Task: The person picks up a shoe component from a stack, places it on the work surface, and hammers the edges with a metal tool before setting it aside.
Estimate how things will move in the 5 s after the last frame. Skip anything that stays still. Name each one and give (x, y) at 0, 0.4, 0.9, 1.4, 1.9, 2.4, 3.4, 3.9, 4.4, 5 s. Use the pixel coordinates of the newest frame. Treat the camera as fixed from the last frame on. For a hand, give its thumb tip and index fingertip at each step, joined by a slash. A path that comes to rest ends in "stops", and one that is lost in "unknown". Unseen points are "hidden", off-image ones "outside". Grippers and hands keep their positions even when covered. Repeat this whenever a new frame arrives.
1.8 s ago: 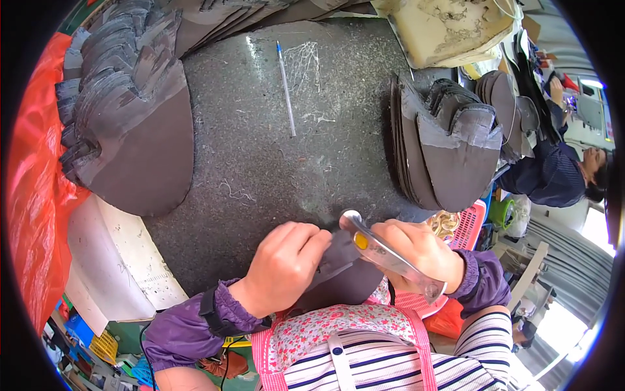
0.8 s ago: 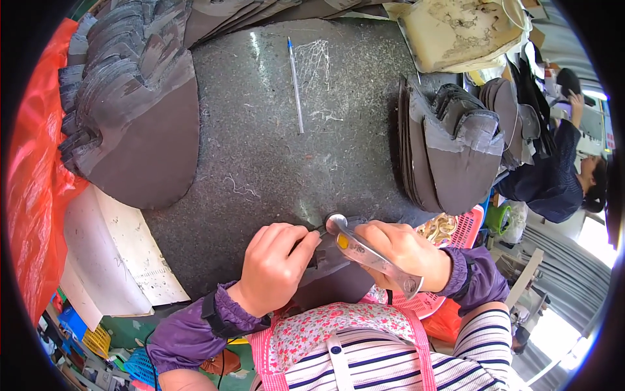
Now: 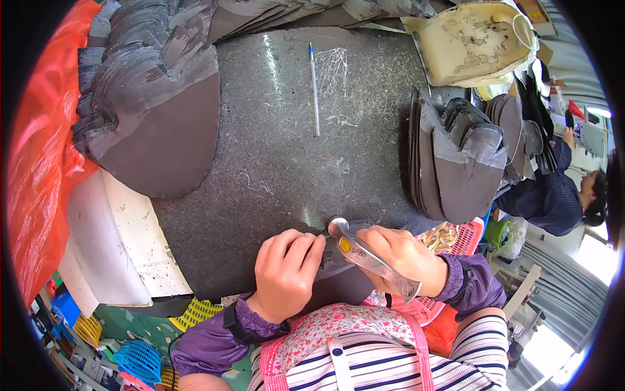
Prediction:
metal hammer with wooden handle: (369, 258) (367, 261) (360, 269) (377, 260) (490, 167) (426, 254) (436, 265) (375, 269) (393, 269) (378, 256)
dark brown shoe upper piece: (340, 279) (339, 280) (349, 279) (338, 274) (455, 175) stops
dark brown shoe upper piece: (158, 129) (158, 129) (158, 129) (158, 129) (158, 129) (185, 140) (337, 285) (329, 279) (337, 269) (330, 265)
left hand: (315, 254)/(321, 239) (314, 262)/(318, 246) (322, 270)/(325, 252) (201, 157)/(194, 129) (143, 87)/(127, 69) (145, 119)/(127, 122) (312, 255)/(312, 243) (325, 238)/(330, 222) (328, 228)/(329, 215) (324, 217)/(332, 209)
right hand: (371, 273)/(358, 242) (369, 275)/(356, 242) (369, 270)/(359, 246) (371, 254)/(371, 235) (494, 154)/(506, 149) (418, 238)/(430, 229) (408, 267)/(422, 250) (366, 276)/(366, 250) (387, 279)/(390, 251) (373, 263)/(376, 238)

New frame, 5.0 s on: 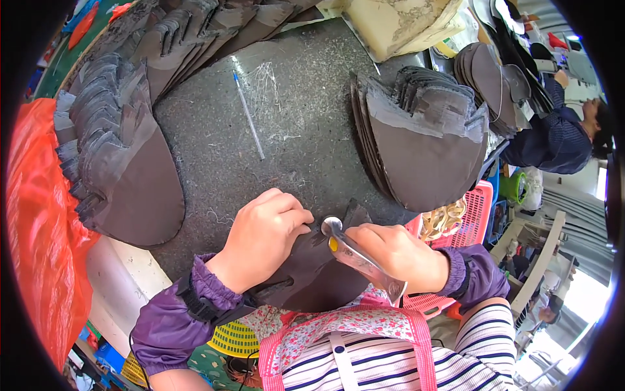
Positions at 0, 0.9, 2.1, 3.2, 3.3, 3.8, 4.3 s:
metal hammer with wooden handle: (359, 258) (360, 251) (347, 249) (333, 263) (332, 261) (333, 259) (335, 264)
dark brown shoe upper piece: (317, 274) (311, 271) (305, 275) (312, 285) (308, 287) (319, 284) (320, 284)
left hand: (300, 230)/(305, 221) (296, 245)/(300, 227) (287, 253)/(286, 240) (291, 264)/(290, 252) (285, 264)/(282, 252) (293, 270)/(289, 257) (291, 272)/(284, 262)
right hand: (357, 265)/(352, 241) (343, 256)/(343, 241) (351, 257)/(325, 235) (343, 268)/(315, 243) (340, 267)/(311, 245) (344, 271)/(313, 245) (348, 275)/(316, 252)

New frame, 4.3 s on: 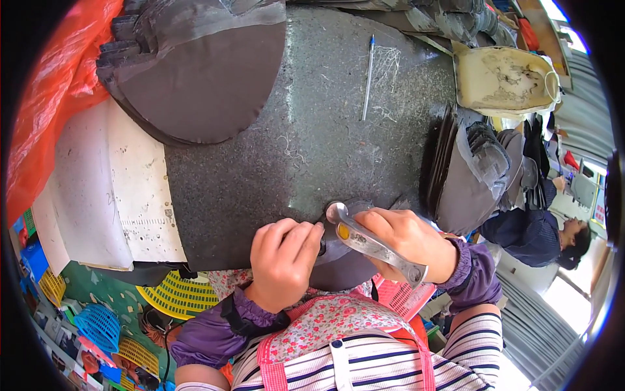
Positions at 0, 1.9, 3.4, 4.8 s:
metal hammer with wooden handle: (371, 245) (372, 256) (440, 227) (422, 251)
dark brown shoe upper piece: (341, 262) (351, 261) (471, 185) (471, 185)
dark brown shoe upper piece: (200, 70) (200, 70) (214, 56) (339, 261)
left hand: (315, 240)/(317, 227) (323, 258)/(325, 240) (179, 21)/(189, 3) (331, 219)/(335, 208)
right hand: (374, 261)/(363, 227) (373, 257)/(364, 233) (441, 214)/(455, 202) (406, 259)/(415, 237)

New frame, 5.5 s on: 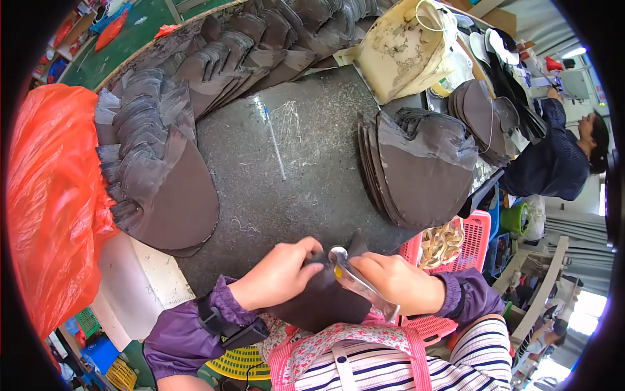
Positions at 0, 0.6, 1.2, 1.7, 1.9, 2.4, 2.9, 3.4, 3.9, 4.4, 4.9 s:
metal hammer with wooden handle: (360, 283) (365, 275) (368, 267) (367, 265) (366, 262) (364, 259) (361, 260) (353, 263) (347, 268) (342, 263) (340, 270)
dark brown shoe upper piece: (322, 295) (324, 285) (327, 287) (327, 287) (329, 286) (332, 284) (333, 283) (332, 288) stops
left hand: (319, 266)/(319, 252) (321, 245)/(326, 233) (314, 251)/(318, 241) (316, 253)/(319, 237) (316, 257)/(321, 242) (311, 260)/(316, 244) (309, 261)/(307, 246) (303, 270)/(304, 253) (305, 273)/(304, 260) (305, 279)/(303, 264) (303, 279)/(299, 267)
right hand: (361, 291)/(355, 268) (361, 280)/(359, 260) (366, 275)/(350, 255) (365, 275)/(342, 254) (360, 271)/(345, 250) (362, 271)/(343, 245) (366, 274)/(345, 244) (360, 273)/(344, 248) (355, 277)/(337, 253) (345, 268)/(324, 249) (350, 280)/(328, 257)

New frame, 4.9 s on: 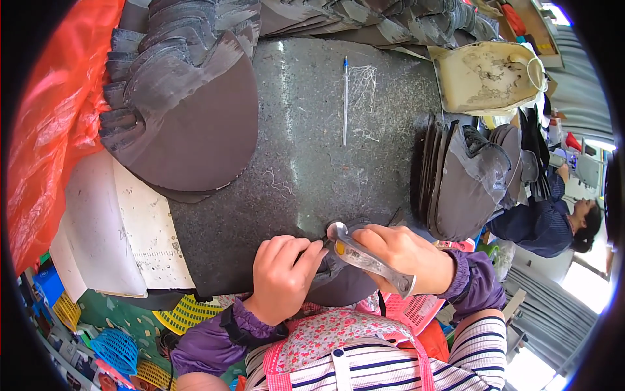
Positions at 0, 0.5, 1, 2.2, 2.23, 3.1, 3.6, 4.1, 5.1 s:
metal hammer with wooden handle: (366, 260) (364, 264) (364, 267) (360, 252) (359, 252) (540, 273) hidden hidden (255, 110)
dark brown shoe upper piece: (341, 278) (342, 279) (345, 281) (334, 278) (333, 279) (464, 195) stops
dark brown shoe upper piece: (193, 119) (193, 119) (193, 119) (193, 119) (193, 119) (193, 119) (193, 119) (193, 119) (214, 161)
left hand: (317, 259)/(319, 245) (319, 260)/(318, 247) (321, 262)/(322, 250) (275, 220)/(284, 193) (256, 190)/(262, 157) (162, 86)/(137, 76) (159, 84)/(139, 72) (173, 68)/(166, 55) (192, 103)/(183, 89)
right hand: (371, 272)/(360, 243) (371, 275)/(352, 245) (368, 270)/(349, 247) (364, 242)/(365, 223) (365, 245)/(367, 226) (559, 285)/(561, 268) unknown

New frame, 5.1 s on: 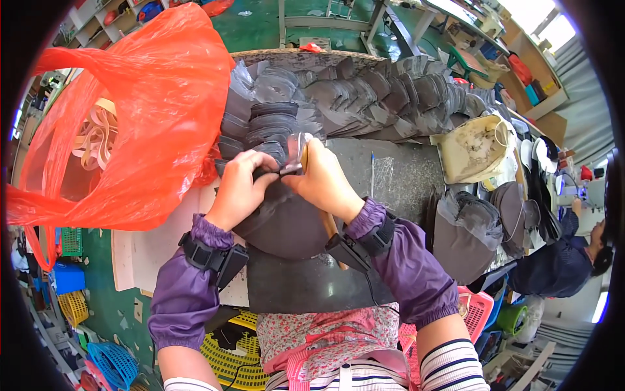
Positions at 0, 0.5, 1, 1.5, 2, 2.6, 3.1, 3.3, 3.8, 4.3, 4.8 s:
metal hammer with wooden handle: (312, 186) (426, 287) (408, 296) (408, 301) (415, 294) (411, 296) (408, 295) (407, 296) (404, 297) (399, 296) (393, 298)
dark brown shoe upper piece: (283, 215) (345, 288) (364, 311) (356, 313) (353, 315) (357, 317) (359, 317) stops
left hand: (272, 175)/(267, 164) (336, 275)/(339, 262) (366, 278)/(371, 266) (373, 276)/(380, 268) (363, 279)/(374, 273) (365, 283)/(374, 274) (363, 284)/(371, 272) (363, 288)/(372, 278) (359, 288)/(366, 277) (353, 291)/(358, 277) (351, 293)/(355, 281)
right hand: (289, 173)/(294, 143) (384, 282)/(392, 255) (394, 303)/(398, 289) (396, 306)/(396, 294) (401, 302)/(400, 282) (398, 303)/(396, 283) (400, 301)/(396, 282) (400, 305)/(399, 285) (400, 308)/(399, 284) (397, 304)/(393, 282) (394, 308)/(389, 284)

